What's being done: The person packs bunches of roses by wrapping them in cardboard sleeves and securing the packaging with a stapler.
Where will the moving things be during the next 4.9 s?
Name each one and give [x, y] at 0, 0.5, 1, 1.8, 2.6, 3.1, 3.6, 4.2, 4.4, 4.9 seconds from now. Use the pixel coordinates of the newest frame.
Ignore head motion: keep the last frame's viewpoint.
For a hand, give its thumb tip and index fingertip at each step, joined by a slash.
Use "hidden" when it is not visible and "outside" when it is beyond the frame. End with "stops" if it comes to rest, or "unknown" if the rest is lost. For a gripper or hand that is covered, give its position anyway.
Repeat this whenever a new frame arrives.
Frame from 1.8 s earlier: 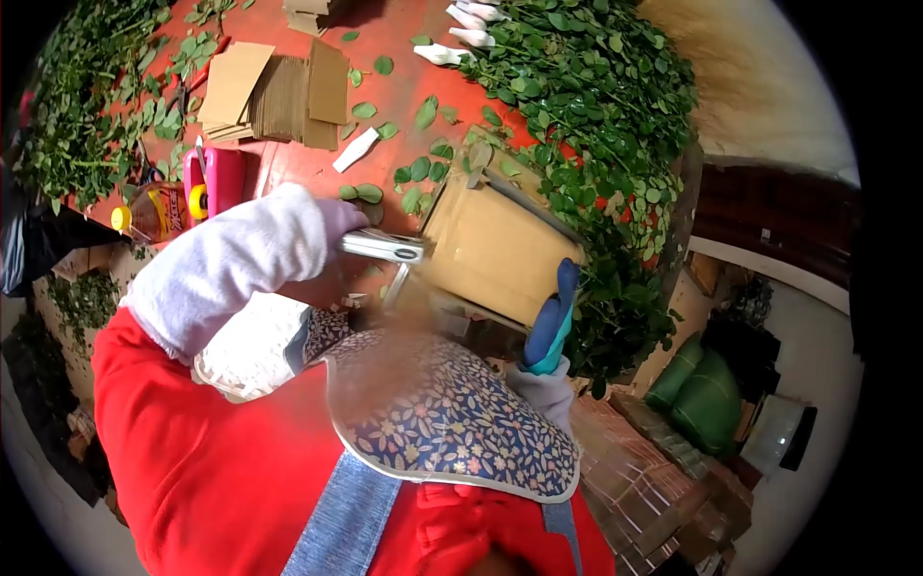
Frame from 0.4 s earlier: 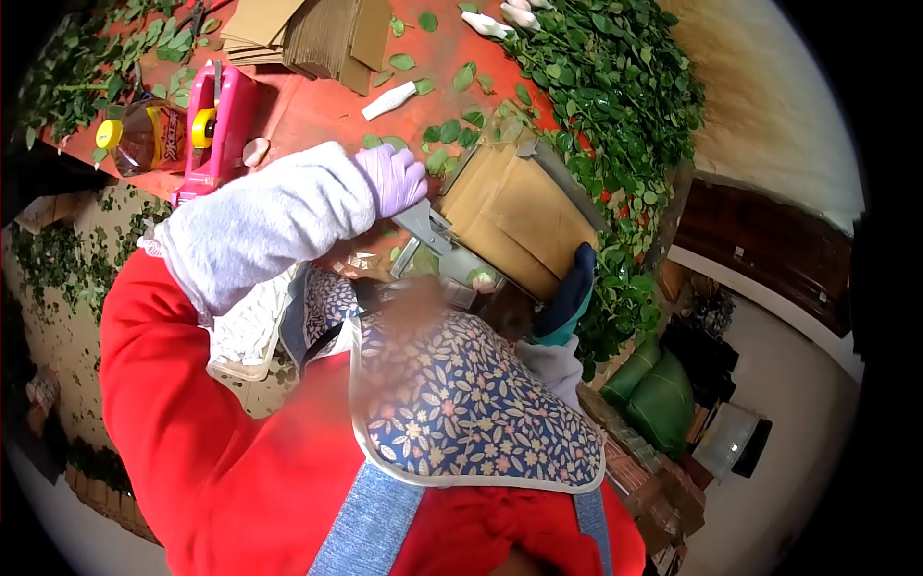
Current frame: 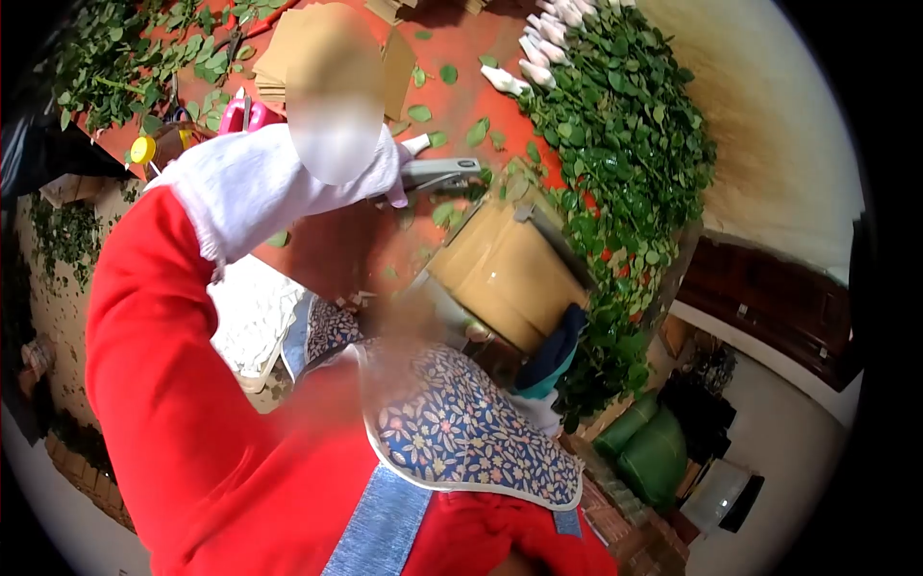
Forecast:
silver plier stapler: [436, 174] [429, 195] [500, 255] [616, 369] [551, 396] [574, 380] [588, 364] [583, 365] [568, 378] [550, 373]
left hand: [400, 198]/[420, 181] [435, 200]/[424, 213] [517, 210]/[501, 213] [564, 426]/[616, 366] [511, 328]/[547, 313] [518, 316]/[551, 310] [517, 316]/[550, 319] [510, 341]/[545, 319] stops
right hand: [515, 383]/[549, 380] [540, 362]/[555, 341] [561, 352]/[566, 335] [565, 417]/[622, 382] [528, 415]/[540, 394] [542, 388]/[559, 362] [563, 381]/[569, 350] [557, 385]/[560, 357] [550, 394]/[556, 370] [542, 405]/[543, 387]

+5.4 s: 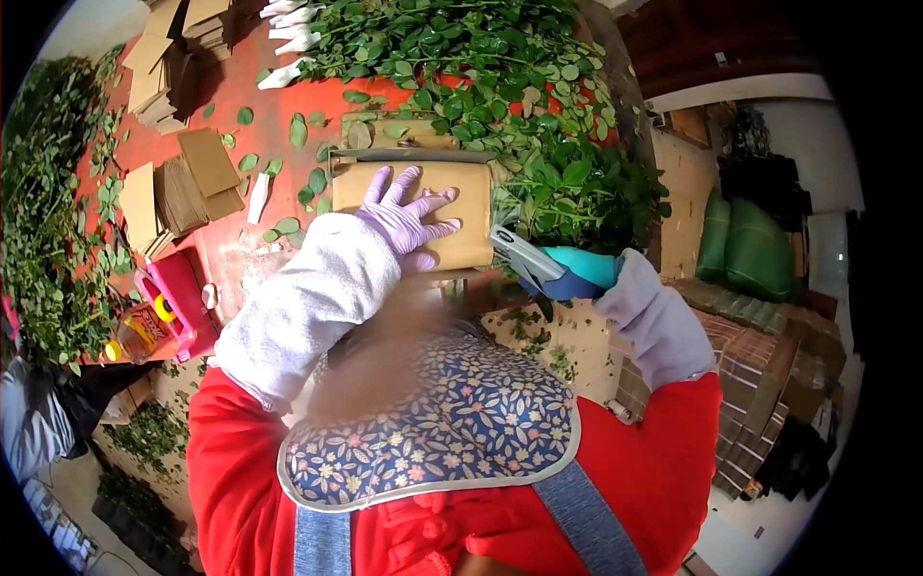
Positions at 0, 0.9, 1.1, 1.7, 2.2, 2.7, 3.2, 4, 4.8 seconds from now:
silver plier stapler: [526, 259] [556, 262] [491, 309] [306, 308] [307, 246] [304, 258] stops
right hand: [539, 285]/[527, 278] [554, 287]/[544, 279] [522, 302]/[505, 287] [503, 205]/[498, 177] [548, 193]/[535, 163] [338, 423]/[315, 400] [202, 397]/[203, 388] [447, 255]/[417, 240] [528, 160]/[521, 149]

